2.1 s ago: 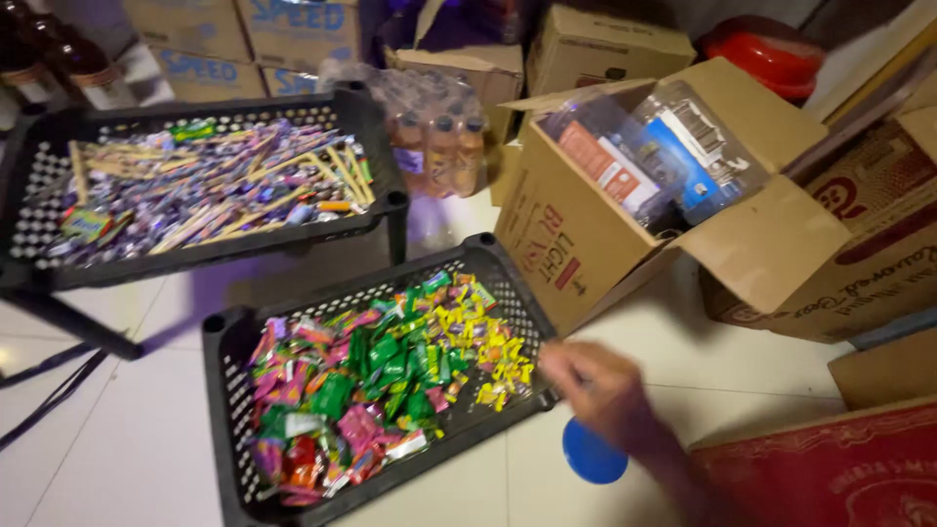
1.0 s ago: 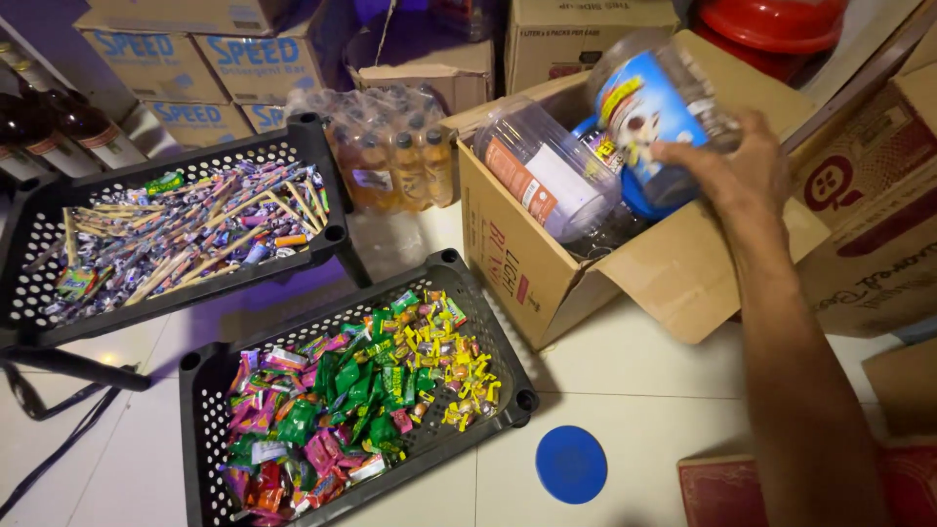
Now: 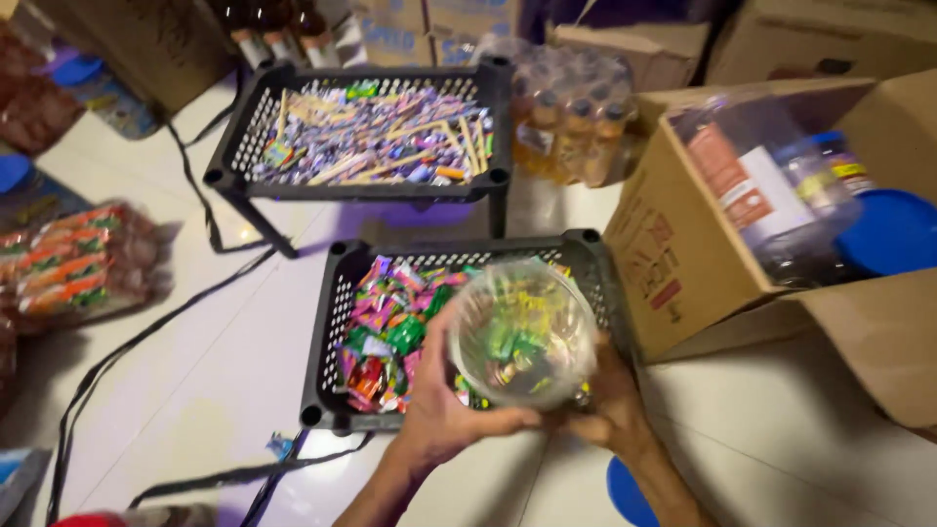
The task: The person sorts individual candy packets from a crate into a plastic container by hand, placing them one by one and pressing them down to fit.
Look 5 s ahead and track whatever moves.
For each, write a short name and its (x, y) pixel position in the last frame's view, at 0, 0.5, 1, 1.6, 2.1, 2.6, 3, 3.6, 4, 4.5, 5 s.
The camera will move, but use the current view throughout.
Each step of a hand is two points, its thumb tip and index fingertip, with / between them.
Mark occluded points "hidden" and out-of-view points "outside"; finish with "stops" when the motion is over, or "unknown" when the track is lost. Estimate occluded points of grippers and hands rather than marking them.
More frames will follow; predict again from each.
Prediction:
clear plastic jar with blue label: (523, 337) (467, 419) (414, 515) (410, 483) stops
small pink candy packets: hidden hidden hidden hidden hidden (451, 375) (462, 372) (455, 362) (454, 363) (463, 366) (465, 361)
left hand: (525, 421)/(465, 296) (470, 482)/(399, 374) outside/(394, 468) (348, 500)/(337, 445) (375, 401)/(375, 372) (379, 381)/(369, 370) (372, 374)/(371, 365) (396, 389)/(403, 366) (391, 375)/(398, 358) (381, 373)/(386, 344) (340, 360)/(323, 338)
right hand: (556, 431)/(570, 324) (507, 468)/(497, 394) (472, 471)/(462, 433) (443, 388)/(440, 380) (419, 409)/(422, 361) (448, 385)/(444, 369) (467, 358)/(458, 357) (455, 382)/(449, 349) (455, 379)/(451, 343) (467, 361)/(464, 343) (472, 354)/(470, 344)

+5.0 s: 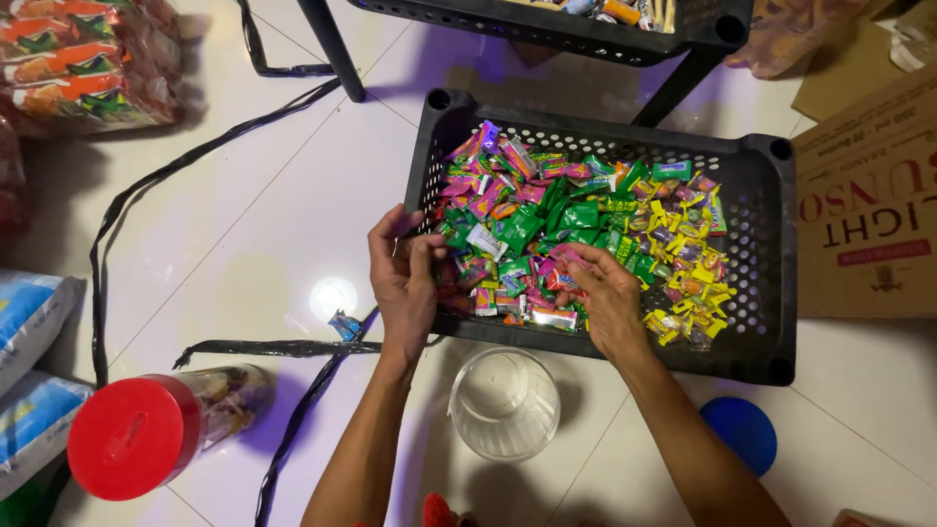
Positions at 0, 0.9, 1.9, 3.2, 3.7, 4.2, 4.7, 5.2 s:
bunch of pink, orange and white candy packets: hidden hidden hidden hidden (478, 213) (484, 218) (482, 249) (490, 259)
left hand: (424, 240)/(404, 208) (407, 237)/(380, 211) (410, 240)/(385, 213) (416, 237)/(392, 209) (417, 239)/(399, 211) (461, 244)/(439, 196) (474, 257)/(471, 226) (471, 254)/(474, 245)
right hand: (573, 263)/(568, 249) (506, 283)/(494, 258) (506, 262)/(493, 241) (492, 211)/(484, 178) (502, 229)/(484, 208) (503, 226)/(494, 202) (493, 264)/(485, 235) (504, 271)/(500, 225)

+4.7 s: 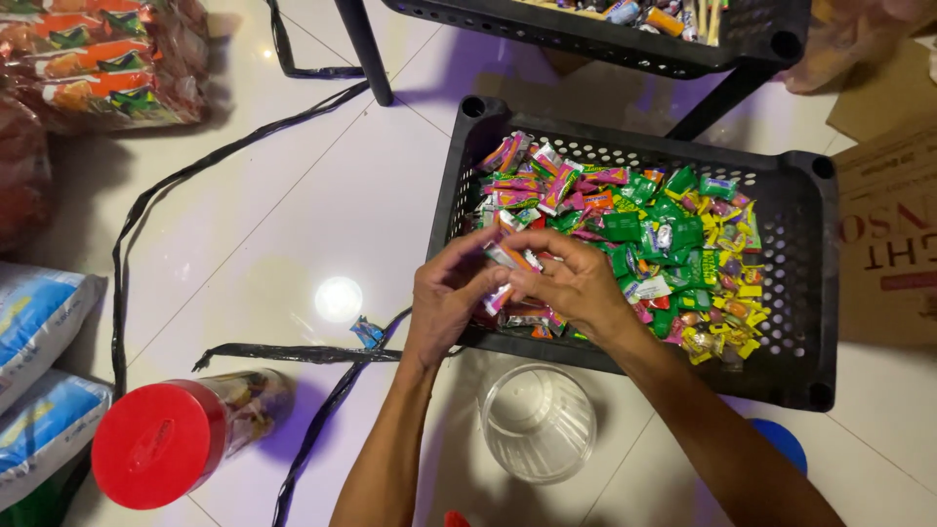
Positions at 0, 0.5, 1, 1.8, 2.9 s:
bunch of pink, orange and white candy packets: (507, 263) (516, 272) (524, 276) (530, 401) (536, 407)
left hand: (498, 271)/(495, 239) (495, 268)/(498, 259) (497, 273)/(504, 258) (470, 256)/(465, 229) (526, 500)/(503, 367)
right hand: (518, 279)/(509, 249) (530, 287)/(525, 240) (536, 285)/(536, 246) (535, 415)/(535, 402) (523, 427)/(520, 389)

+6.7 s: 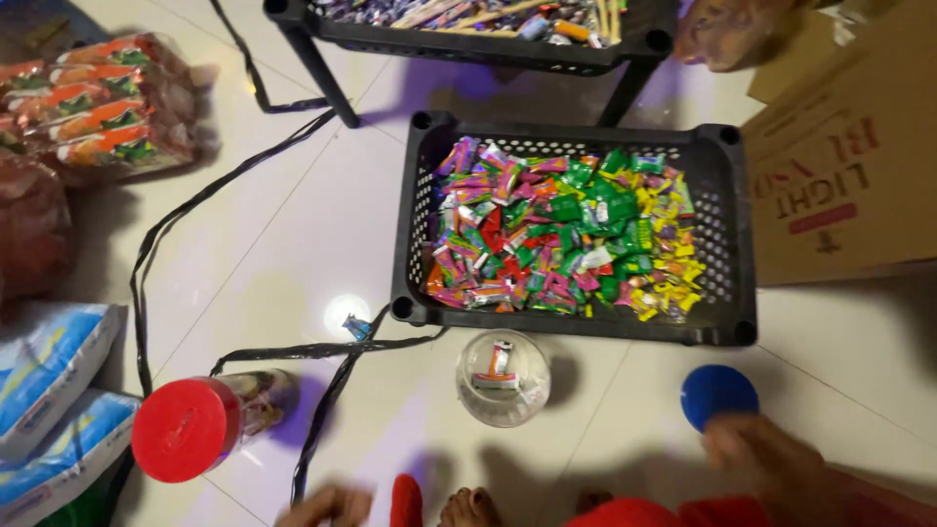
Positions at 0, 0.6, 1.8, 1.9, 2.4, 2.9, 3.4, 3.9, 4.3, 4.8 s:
bunch of pink and green candy packets: hidden (465, 265) (494, 247) (495, 250) (521, 353) (515, 346) (519, 346) (518, 347) stops
left hand: (353, 525)/(354, 519) (463, 271)/(462, 232) (473, 241)/(476, 227) (471, 241)/(465, 224) (419, 235)/(420, 220) (454, 281)/(461, 267) (508, 356)/(506, 330) (509, 364)/(500, 339) stops
right hand: (729, 452)/(720, 439) (465, 266)/(462, 242) (489, 237)/(485, 217) (496, 232)/(493, 226) (531, 340)/(531, 333) (535, 341)/(535, 337) (523, 327)/(508, 317) (523, 340)/(513, 327) (523, 340)/(512, 328) (521, 347)/(509, 334)

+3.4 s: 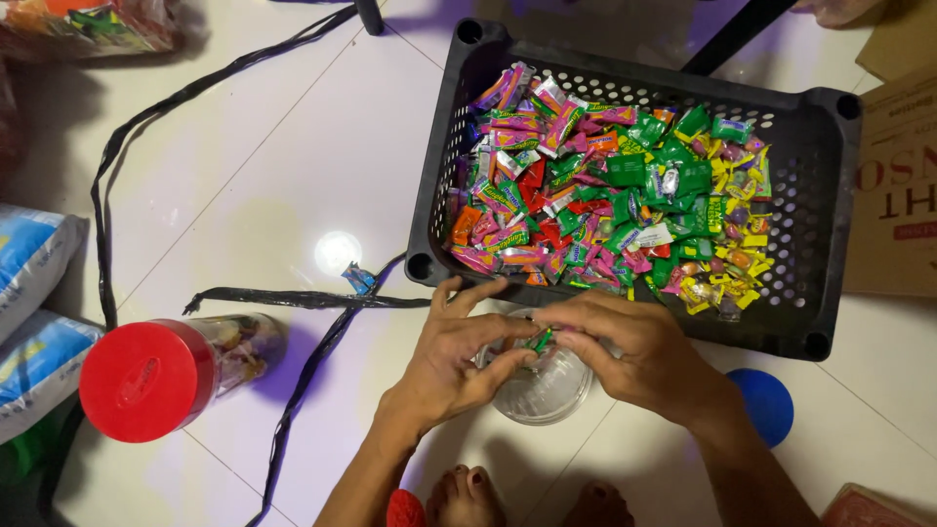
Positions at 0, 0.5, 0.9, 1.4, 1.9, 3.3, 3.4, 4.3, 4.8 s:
bunch of pink and green candy packets: hidden hidden hidden hidden hidden hidden (524, 196) (533, 171) (548, 175)
left hand: (534, 365)/(535, 335) (532, 372)/(526, 343) (527, 369)/(530, 343) (533, 373)/(527, 342) (542, 390)/(531, 345) (507, 201)/(513, 160) (510, 207)/(516, 162) (519, 190)/(513, 154) (538, 211)/(537, 159)
right hand: (559, 339)/(544, 323) (553, 348)/(545, 333) (555, 350)/(546, 337) (550, 357)/(541, 343) (546, 378)/(538, 351) (516, 205)/(513, 175) (519, 204)/(515, 179) (532, 185)/(533, 160) (542, 185)/(545, 152)

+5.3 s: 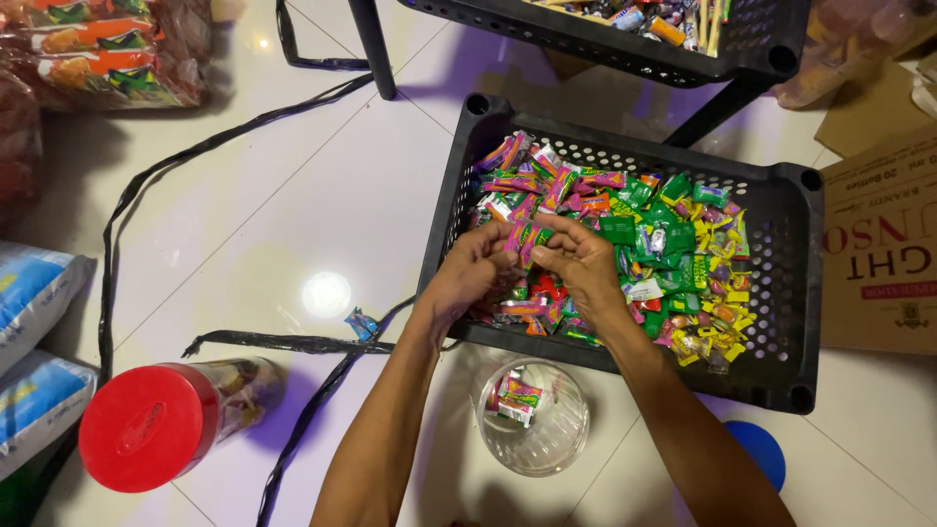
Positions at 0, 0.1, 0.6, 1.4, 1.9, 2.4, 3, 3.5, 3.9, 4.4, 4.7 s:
bunch of pink and green candy packets: (527, 236) (526, 236) (525, 234) (544, 285) (517, 392) (515, 398) (522, 393) stops
bunch of pink and orange candy packets: hidden hidden hidden hidden hidden hidden hidden (515, 315) (516, 308) (532, 297) (537, 277)
left hand: (517, 254)/(528, 236) (518, 251)/(529, 237) (518, 248)/(533, 235) (490, 221)/(503, 229) (508, 249)/(516, 243) (522, 376)/(526, 358) (512, 398)/(518, 390) (509, 389)/(508, 367) (478, 306)/(480, 287) (516, 302)/(516, 278) (525, 289)/(517, 269)
right hand: (535, 253)/(537, 217) (536, 254)/(538, 221) (535, 254)/(539, 215) (570, 279)/(571, 270) (534, 407)/(534, 388) (534, 402)/(537, 380) (542, 405)/(541, 390) (587, 297)/(578, 303) (522, 329)/(507, 280) (532, 312)/(528, 280) (535, 297)/(543, 258)

